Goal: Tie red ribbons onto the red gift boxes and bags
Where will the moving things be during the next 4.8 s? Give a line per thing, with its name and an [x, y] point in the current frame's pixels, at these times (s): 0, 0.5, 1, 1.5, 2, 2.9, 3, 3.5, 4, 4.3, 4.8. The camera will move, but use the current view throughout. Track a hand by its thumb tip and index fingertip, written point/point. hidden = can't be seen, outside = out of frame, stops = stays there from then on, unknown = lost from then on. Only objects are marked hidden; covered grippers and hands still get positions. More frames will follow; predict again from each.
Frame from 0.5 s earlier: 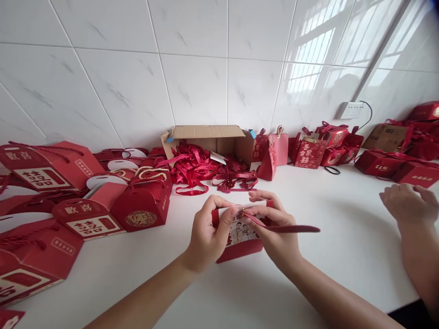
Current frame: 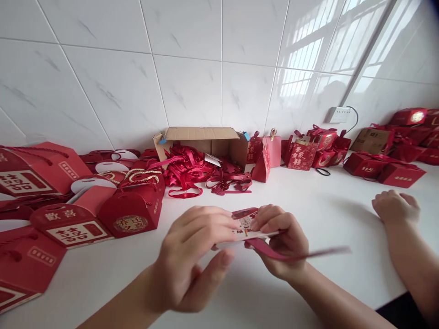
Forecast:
red gift box with white wedding-couple panel: [244, 227] [239, 229] [235, 232] [227, 264] [225, 269] [224, 254] [223, 254] [227, 252] [229, 253] [237, 233] [211, 200]
dark red ribbon strap: [292, 256] [267, 231] [243, 243] [254, 232] [260, 242] [260, 244] [260, 244] [256, 240] [264, 232] [265, 242] [255, 244]
left hand: [235, 253]/[248, 245] [255, 270]/[280, 274] [231, 220]/[245, 217] [245, 230]/[258, 220] [243, 238]/[259, 235] [240, 256]/[253, 242] [242, 252]/[252, 245] [238, 244]/[245, 257] [247, 258]/[252, 247] [240, 236]/[249, 239] [228, 228]/[242, 236]

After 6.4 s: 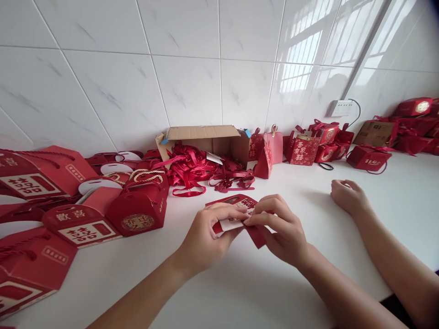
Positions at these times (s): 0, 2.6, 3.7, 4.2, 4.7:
red gift box with white wedding-couple panel: [233, 212] [298, 160] stops
red and cream gift box with cartoon faces: hidden outside [160, 288] [168, 245] [160, 255]
left hand: [243, 226]/[250, 219] [225, 278]/[226, 248] [145, 320]/[132, 308] [160, 266]/[148, 261] [148, 276]/[140, 265]

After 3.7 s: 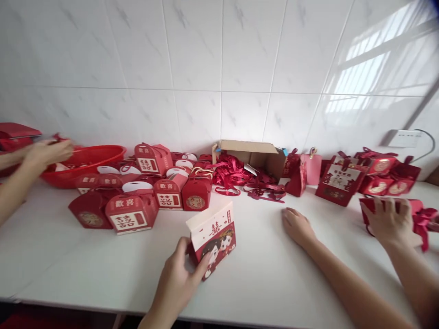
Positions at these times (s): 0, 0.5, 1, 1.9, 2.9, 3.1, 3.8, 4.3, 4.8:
red and cream gift box with cartoon faces: [213, 239] [217, 218] [213, 221] [207, 212] [207, 212] [207, 212] [207, 212] [207, 212] [214, 219]
dark red ribbon strap: hidden hidden [257, 189] [218, 221] [213, 238] [213, 243] [213, 251] [216, 242] [230, 222]
left hand: [208, 249]/[199, 243] [214, 227]/[205, 223] [210, 228]/[202, 222] [216, 227]/[216, 227] [201, 233]/[201, 216] [210, 241]/[216, 231] [205, 242]/[210, 252] [208, 236]/[211, 235] [209, 211]/[193, 189]

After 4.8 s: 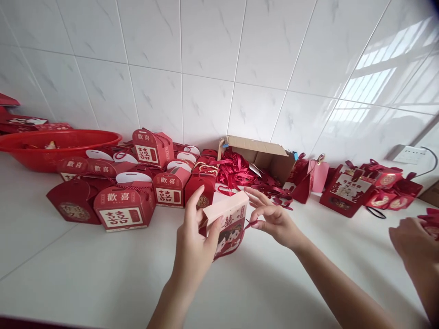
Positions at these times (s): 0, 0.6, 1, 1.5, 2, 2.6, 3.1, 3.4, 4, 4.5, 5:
red and cream gift box with cartoon faces: [226, 226] [242, 246] [243, 249] [251, 254] [259, 243] [254, 273] [268, 264] [269, 263] [272, 259] [297, 243] [312, 251]
dark red ribbon strap: [246, 230] [245, 233] [243, 234] [243, 236] [223, 237] [238, 277] [244, 286] [240, 282] [249, 298] [246, 260] [250, 252]
left hand: [221, 215]/[203, 188] [237, 225]/[237, 225] [236, 224]/[235, 230] [249, 241]/[240, 224] [218, 242]/[215, 249] [237, 251]/[244, 249] [262, 266]/[266, 268] [254, 263]/[256, 267] [253, 296]/[261, 270] [238, 249]/[258, 246] [240, 246]/[258, 243]
right hand: [251, 224]/[250, 224] [249, 231]/[248, 232] [249, 229]/[246, 230] [255, 225]/[260, 222] [261, 241]/[268, 239] [263, 296]/[271, 283] [262, 291]/[271, 278] [264, 290]/[272, 276] [270, 280]/[278, 270] [262, 249]/[265, 226] [267, 244]/[263, 239]

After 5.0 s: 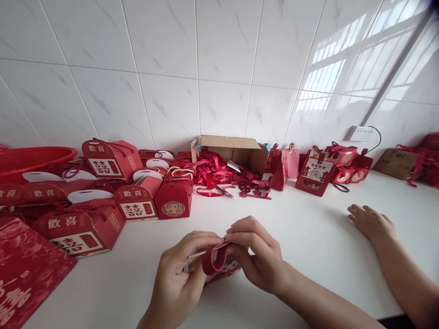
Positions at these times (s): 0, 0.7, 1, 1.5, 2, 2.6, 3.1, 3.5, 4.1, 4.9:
red and cream gift box with cartoon faces: [223, 263] [221, 272] [217, 252] [216, 244] [212, 247] [408, 189] stops
dark red ribbon strap: [215, 259] [212, 263] [211, 262] [209, 264] [206, 220] hidden hidden hidden hidden hidden
red floral gift box with calligraphy: [27, 272] [27, 272] [27, 272] [27, 272] [27, 272] [27, 272] [27, 272] [27, 272] [30, 286] [199, 243]
left hand: [209, 254]/[223, 247] [214, 257]/[224, 250] [213, 251]/[224, 249] [208, 249]/[222, 248] [206, 227]/[190, 215] [154, 235]/[102, 220] [141, 241]/[80, 224] unknown
right hand: [235, 245]/[225, 243] [234, 251]/[226, 252] [236, 250]/[225, 254] [232, 249]/[223, 254] [225, 255]/[214, 229] [297, 210]/[307, 206] [296, 213]/[302, 211] [284, 208]/[286, 204] [236, 207]/[229, 201] [214, 229]/[218, 227]

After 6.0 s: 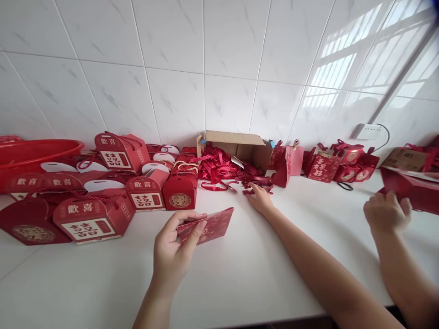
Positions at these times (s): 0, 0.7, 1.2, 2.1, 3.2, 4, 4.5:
red floral gift box with calligraphy: [209, 227] [210, 221] [230, 186] [231, 183] [232, 189] [238, 216] [240, 220]
dark red ribbon strap: [250, 191] [252, 190] [268, 208] [254, 234] [272, 221] [254, 205] [255, 208]
left hand: [204, 221]/[199, 220] [203, 208]/[195, 210] [228, 174]/[219, 165] [239, 226]/[241, 225] [230, 176]/[226, 169] [237, 206]/[238, 208] [240, 210]/[243, 212]
right hand: [246, 194]/[247, 185] [255, 183]/[249, 180] [275, 187]/[273, 186] [244, 223]/[244, 227] [270, 199]/[267, 203] [248, 211]/[246, 212] [251, 212]/[247, 212]

